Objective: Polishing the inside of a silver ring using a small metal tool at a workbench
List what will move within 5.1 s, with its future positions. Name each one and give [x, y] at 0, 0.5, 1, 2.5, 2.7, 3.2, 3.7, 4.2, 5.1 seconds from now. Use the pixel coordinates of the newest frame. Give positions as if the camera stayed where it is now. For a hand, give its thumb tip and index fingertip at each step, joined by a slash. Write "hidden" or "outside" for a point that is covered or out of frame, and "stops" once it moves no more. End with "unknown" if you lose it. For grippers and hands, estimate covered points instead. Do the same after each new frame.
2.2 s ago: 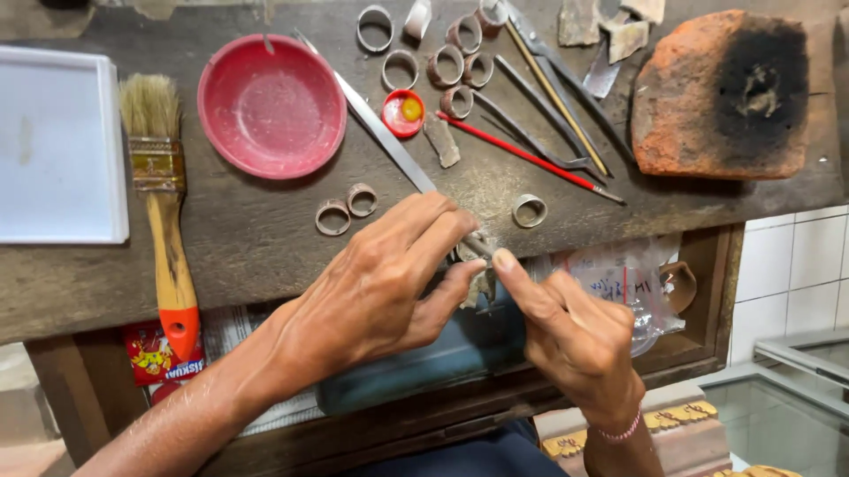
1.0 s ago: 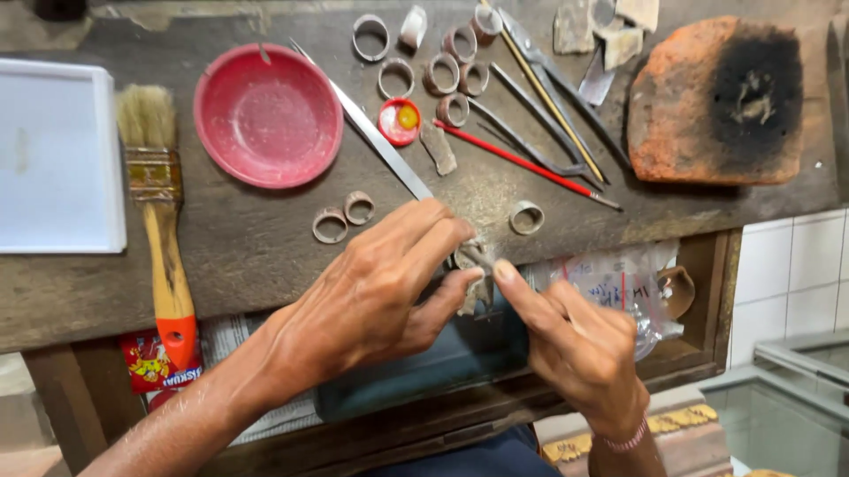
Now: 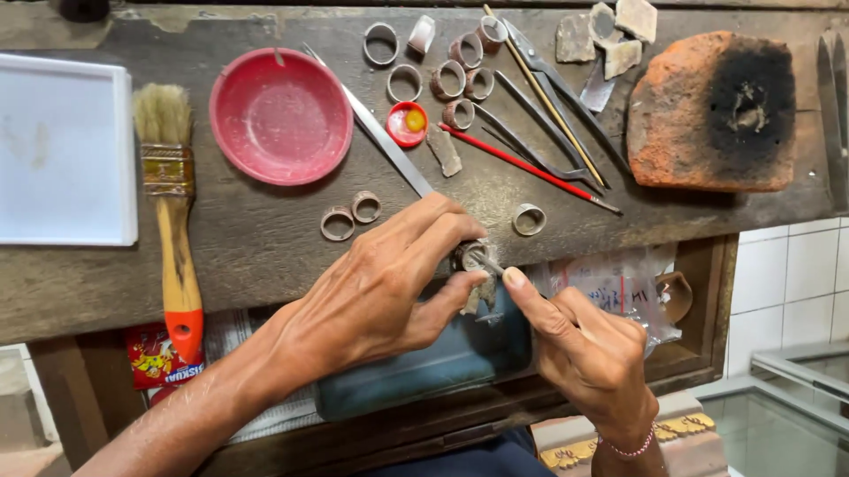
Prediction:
silver ring: [471, 256] [474, 255] [476, 253] [471, 259] [474, 259] [473, 259] [472, 259] [479, 265] [419, 344]
small metal polishing tool: [494, 268] [499, 273] [496, 264] [497, 274] [493, 263] [495, 265] [506, 257] [512, 251] [512, 248]
left hand: [480, 272]/[475, 244] [484, 269]/[481, 246] [485, 265]/[481, 242] [486, 277]/[471, 251] [486, 277]/[471, 251] [486, 274]/[469, 251] [490, 278]/[472, 249] [490, 287]/[491, 249] [426, 372]/[430, 326]
right hand: [557, 298]/[514, 278] [550, 305]/[518, 285] [549, 302]/[513, 273] [535, 318]/[516, 290] [539, 303]/[509, 275] [544, 302]/[511, 277] [536, 296]/[525, 266] [529, 281]/[535, 251] [520, 272]/[531, 244]

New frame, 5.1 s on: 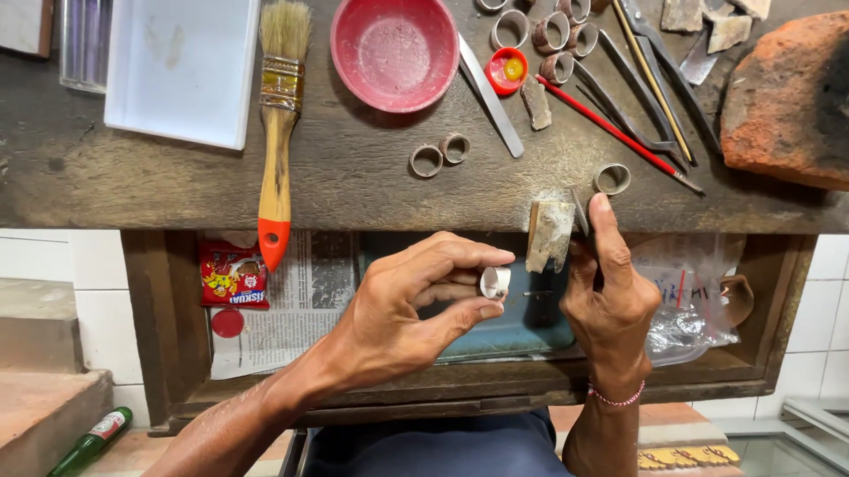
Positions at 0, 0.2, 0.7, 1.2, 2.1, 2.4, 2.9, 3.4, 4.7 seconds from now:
left hand: [498, 310]/[509, 263] [500, 308]/[506, 261] [500, 307]/[497, 262] [509, 312]/[476, 297] [510, 306]/[497, 289] [509, 309]/[514, 259] [508, 310]/[515, 265] [508, 307]/[512, 266] [494, 287]/[499, 255]

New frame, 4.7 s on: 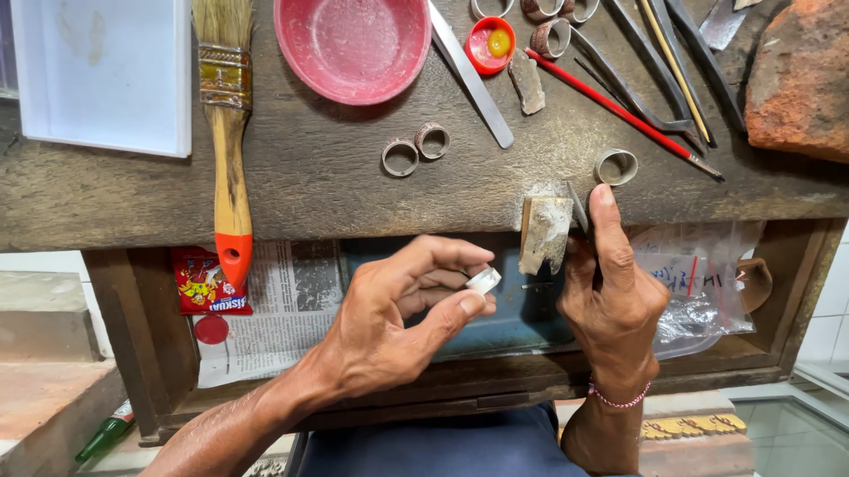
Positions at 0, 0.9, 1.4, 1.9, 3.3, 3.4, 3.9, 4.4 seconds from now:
silver ring: [483, 281] [484, 294] [483, 285] [483, 283] [479, 275] [480, 275] [476, 280] [472, 301]
left hand: [479, 300]/[485, 262] [491, 322]/[508, 273] [483, 308]/[499, 257] [486, 309]/[499, 265] [486, 297]/[498, 257] [487, 299]/[494, 248] [488, 305]/[485, 268] [497, 318]/[466, 304]

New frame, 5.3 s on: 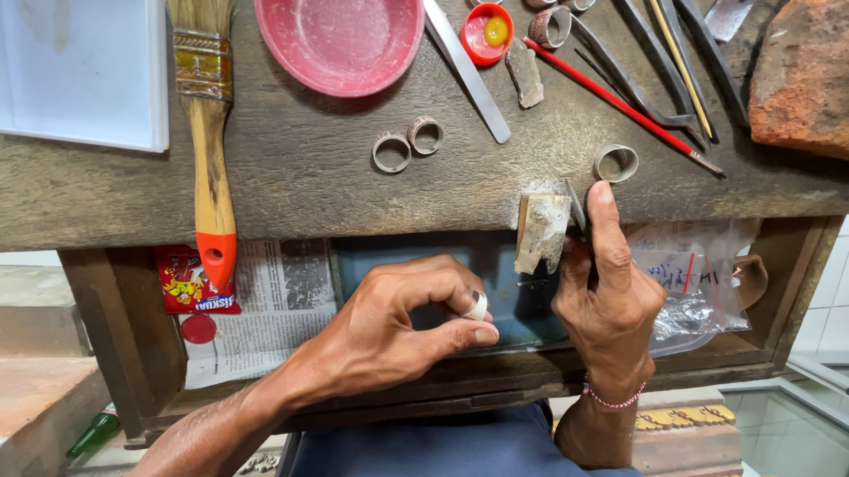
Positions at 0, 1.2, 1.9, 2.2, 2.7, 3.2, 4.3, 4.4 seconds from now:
silver ring: [475, 306] [474, 291] [472, 294] [472, 295] [475, 279] [477, 280] [467, 288] [465, 286]
left hand: [494, 337]/[468, 326] [492, 319]/[474, 288] [489, 320]/[490, 284] [480, 316]/[490, 287] [478, 302]/[495, 271] [473, 300]/[490, 261] [482, 316]/[493, 270] [481, 313]/[490, 270]

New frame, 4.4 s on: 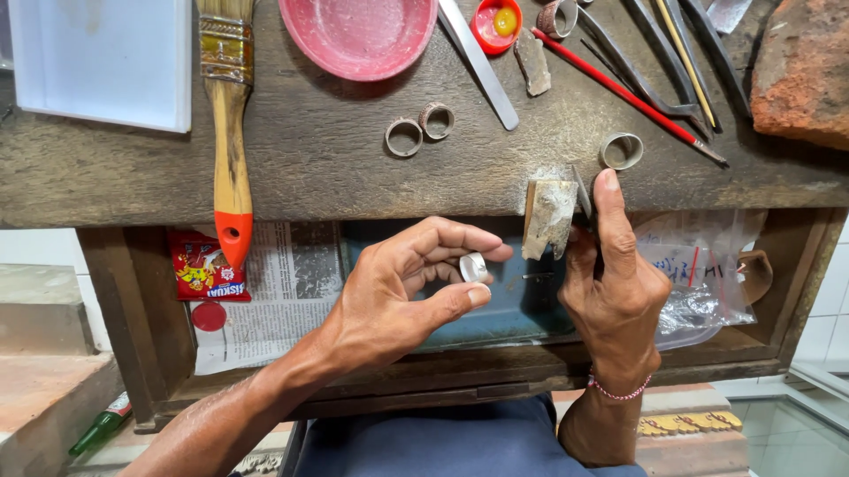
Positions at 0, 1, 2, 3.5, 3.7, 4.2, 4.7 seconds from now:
silver ring: [474, 268] [489, 269] [491, 269] [518, 242] [582, 231] [576, 199] [560, 192]
left hand: [489, 293]/[498, 252] [481, 269]/[507, 252] [494, 299]/[504, 251] [526, 273]/[542, 222] [577, 254]/[608, 212] [579, 223]/[613, 181] [563, 218]/[594, 151]
right hand: [587, 228]/[613, 190] [587, 230]/[613, 192] [588, 229]/[612, 191] [582, 239]/[603, 197] [586, 239]/[629, 196] [621, 254]/[635, 207] [609, 253]/[617, 216]

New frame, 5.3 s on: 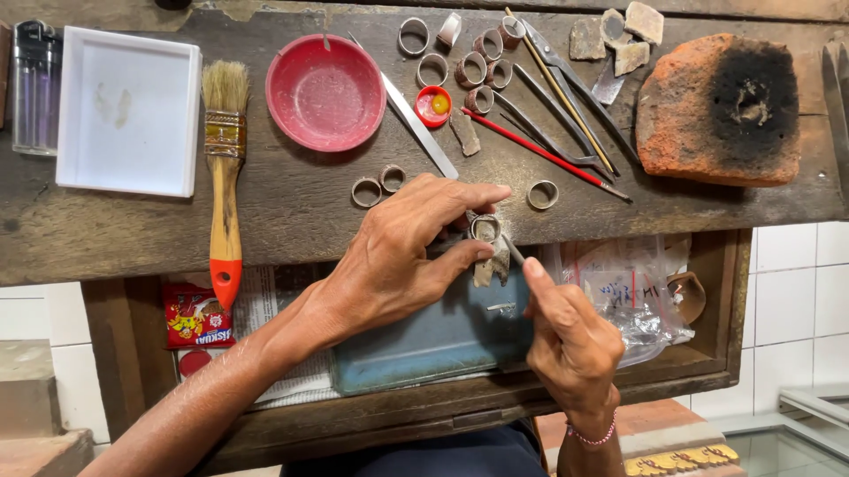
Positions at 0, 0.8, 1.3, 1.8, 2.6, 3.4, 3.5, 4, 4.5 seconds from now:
small metal polishing tool: [515, 252] [501, 241] [506, 238] [511, 245] [514, 242] [513, 236] [514, 239] [514, 242] [511, 233]
left hand: [493, 250]/[503, 196] [488, 232]/[493, 215] [492, 232]/[495, 215] [490, 232]/[493, 215] [489, 235]/[492, 218] [493, 233]/[498, 213] [488, 233]/[495, 216] [492, 232]/[497, 215] [499, 232]/[499, 215]
right hand: [541, 294]/[536, 267] [541, 274]/[517, 248] [548, 263]/[524, 244] [559, 268]/[529, 248] [581, 263]/[534, 245] [571, 257]/[529, 238] [578, 257]/[533, 240] [575, 263]/[532, 245] [545, 269]/[526, 242]

